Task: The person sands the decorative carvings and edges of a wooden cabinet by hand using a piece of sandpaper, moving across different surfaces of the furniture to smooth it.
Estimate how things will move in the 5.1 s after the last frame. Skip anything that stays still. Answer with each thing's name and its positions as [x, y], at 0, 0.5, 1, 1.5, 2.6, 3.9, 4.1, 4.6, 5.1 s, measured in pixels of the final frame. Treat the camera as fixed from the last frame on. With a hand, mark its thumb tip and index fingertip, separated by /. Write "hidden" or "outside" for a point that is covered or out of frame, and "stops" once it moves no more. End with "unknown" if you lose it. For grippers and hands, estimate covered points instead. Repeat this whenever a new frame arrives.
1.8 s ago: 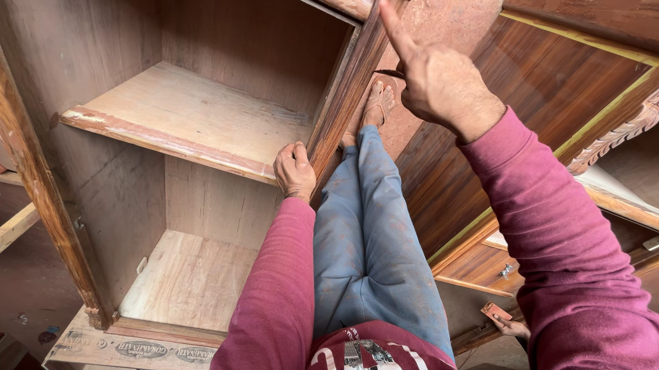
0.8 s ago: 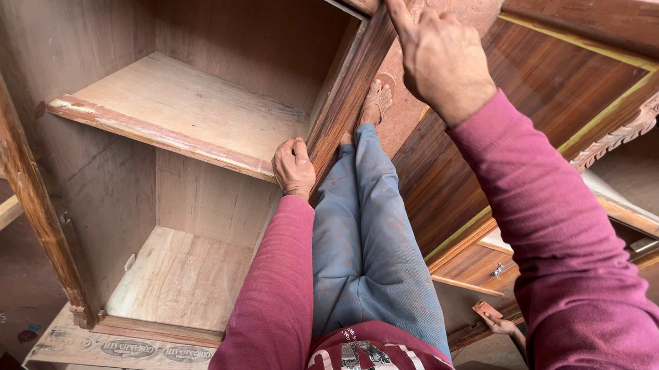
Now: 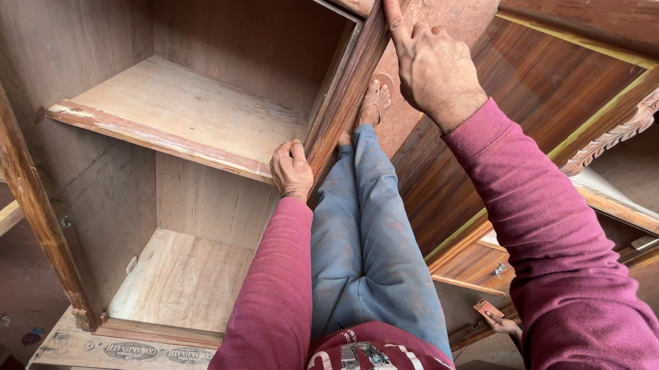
flat brown putty scraper: hidden hidden [389, 82] [391, 141] [446, 154] [409, 165] [406, 161] [416, 159] [421, 142]
left hand: [296, 139]/[298, 151] [294, 140]/[297, 151] [295, 140]/[297, 152] [305, 140]/[306, 152] [428, 148]/[451, 134] [394, 168]/[406, 155] [390, 162]/[401, 149] [399, 152]/[417, 141] [404, 142]/[419, 126]
right hand: [410, 48]/outside [384, 64]/outside [389, 79]/[378, 21] [415, 144]/[396, 113] [453, 148]/[451, 127] [425, 60]/outside [425, 93]/[411, 30] [433, 146]/[425, 133] [434, 131]/[444, 121]

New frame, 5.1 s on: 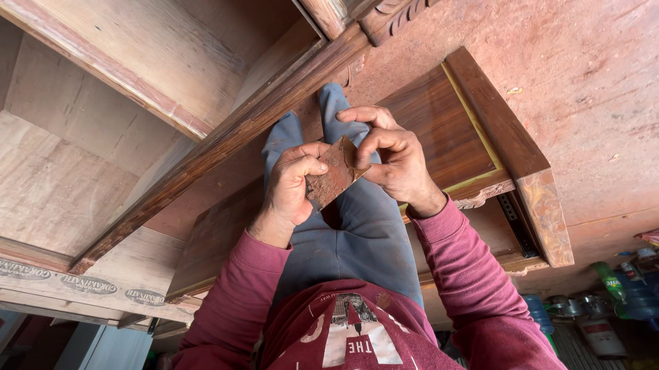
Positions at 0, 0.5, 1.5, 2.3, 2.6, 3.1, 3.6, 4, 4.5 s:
flat brown putty scraper: [335, 172] [329, 172] [321, 186] [328, 159] [334, 158] [336, 159] [333, 162] [340, 176] [369, 167]
left hand: [319, 165]/[339, 155] [312, 165]/[332, 155] [307, 163]/[329, 156] [315, 151]/[334, 141] [320, 150]/[340, 142] [322, 150]/[344, 143] [319, 155]/[339, 143] [331, 162]/[352, 155] [353, 169]/[361, 166]
right hand: [350, 170]/[361, 168] [422, 52]/outside [375, 120]/[359, 75] [457, 65]/[453, 5] [461, 56]/outside [468, 58]/outside [429, 76]/[418, 32] [355, 157]/[363, 142] [370, 189]/[377, 143]

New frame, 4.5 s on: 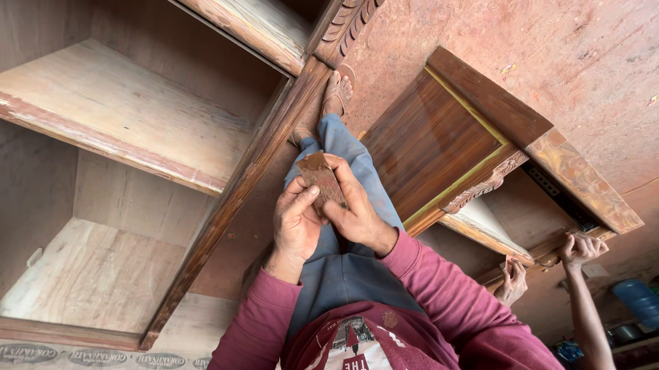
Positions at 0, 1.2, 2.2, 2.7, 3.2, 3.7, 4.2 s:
flat brown putty scraper: [322, 182] [345, 152] [318, 138] [319, 137] [320, 138] [305, 141] [318, 95]
left hand: [309, 187]/[316, 182] [327, 146]/[341, 126] [303, 135]/[312, 129] [306, 133]/[313, 127] [305, 134]/[315, 126] [292, 130]/[307, 116] [311, 111]/[321, 102]
right hand: [330, 201]/[319, 158] [379, 129]/[365, 93] [372, 3]/outside [388, 19]/outside outside [307, 122]/[294, 94] [337, 121]/[328, 75]

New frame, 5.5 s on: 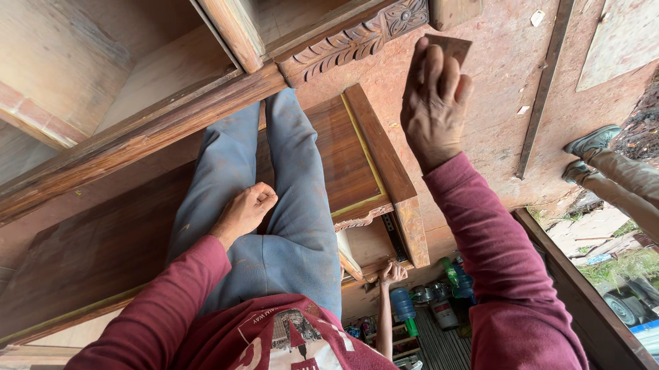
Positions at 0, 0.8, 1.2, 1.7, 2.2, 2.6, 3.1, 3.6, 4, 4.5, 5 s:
flat brown putty scraper: [445, 56] [448, 54] [461, 50] [457, 54] [413, 87] [437, 62] [414, 136] [374, 205] [342, 187] [274, 213] [199, 147]
left hand: [275, 195]/[271, 197] [277, 194]/[273, 195] [278, 193]/[274, 196] [279, 192]/[276, 195] [279, 191]/[277, 193] [281, 190]/[279, 192] [283, 192]/[281, 192] [271, 230]/[252, 200] [249, 249]/[240, 221] [177, 238]/[177, 232] [142, 243]/[147, 239]
right hand: [430, 77]/[433, 43] [441, 73]/[432, 49] [457, 73]/[444, 48] [439, 86]/[438, 50] [397, 104]/[392, 73] [419, 91]/[420, 59] [407, 147]/[399, 121] [377, 200]/[374, 199] [358, 194]/[356, 185] [288, 223]/[272, 199] [210, 152]/[193, 133]

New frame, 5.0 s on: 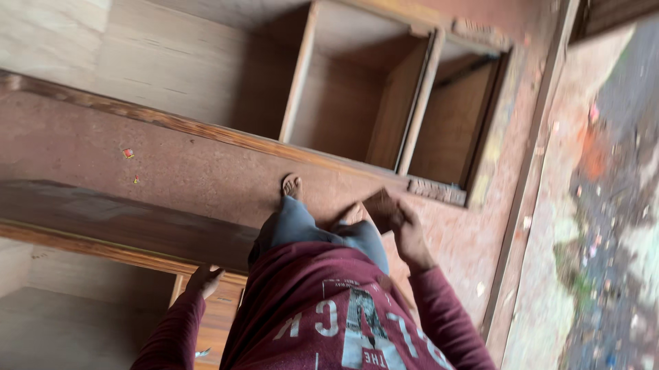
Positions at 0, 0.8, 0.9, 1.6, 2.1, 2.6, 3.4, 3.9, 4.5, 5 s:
flat brown putty scraper: [382, 210] [446, 200] [445, 179] [305, 106] [248, 67] outside [140, 60] [171, 102] [197, 123] [151, 150]
left hand: [231, 262]/[226, 264] [258, 230]/[254, 238] [256, 241]/[251, 249] [177, 260]/[180, 265] [180, 243]/[187, 248] [128, 219]/[141, 221] outside outside outside outside
right hand: [390, 214]/[383, 202] [427, 183]/[427, 188] [420, 163]/[421, 167] [292, 98]/[293, 97] [237, 66]/[238, 68] outside [130, 53]/[139, 56] [172, 56]/[179, 55] [194, 112]/[202, 116] [148, 151]/[161, 147]

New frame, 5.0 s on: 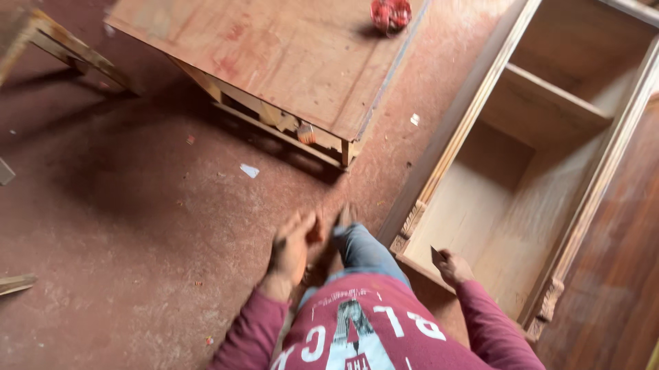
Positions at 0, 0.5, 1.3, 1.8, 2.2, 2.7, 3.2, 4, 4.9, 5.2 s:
flat brown putty scraper: [438, 257] [438, 249] [395, 240] [384, 213] [381, 88] [373, 73] [382, 84] [377, 184] [336, 345] [329, 368]
open red plastic bag of putty: [390, 13] [390, 13] outside [389, 30] [369, 51] [360, 47] [359, 52] [328, 99] stops
left hand: [310, 215]/[318, 217] [331, 137]/[358, 128] outside [373, 49]/[373, 48] [347, 65]/[347, 58] [351, 70]/[356, 62] [350, 74]/[357, 62] [366, 158]/[377, 152] [339, 340]/[361, 329] [320, 324]/[332, 319]
right hand: [439, 259]/[436, 248] [432, 244]/[437, 240] [398, 240]/[403, 232] [385, 218]/[393, 204] [395, 88]/[400, 79] [384, 73]/[387, 55] [393, 85]/[395, 70] [385, 185]/[395, 173] [347, 349]/[358, 343] outside/[342, 369]

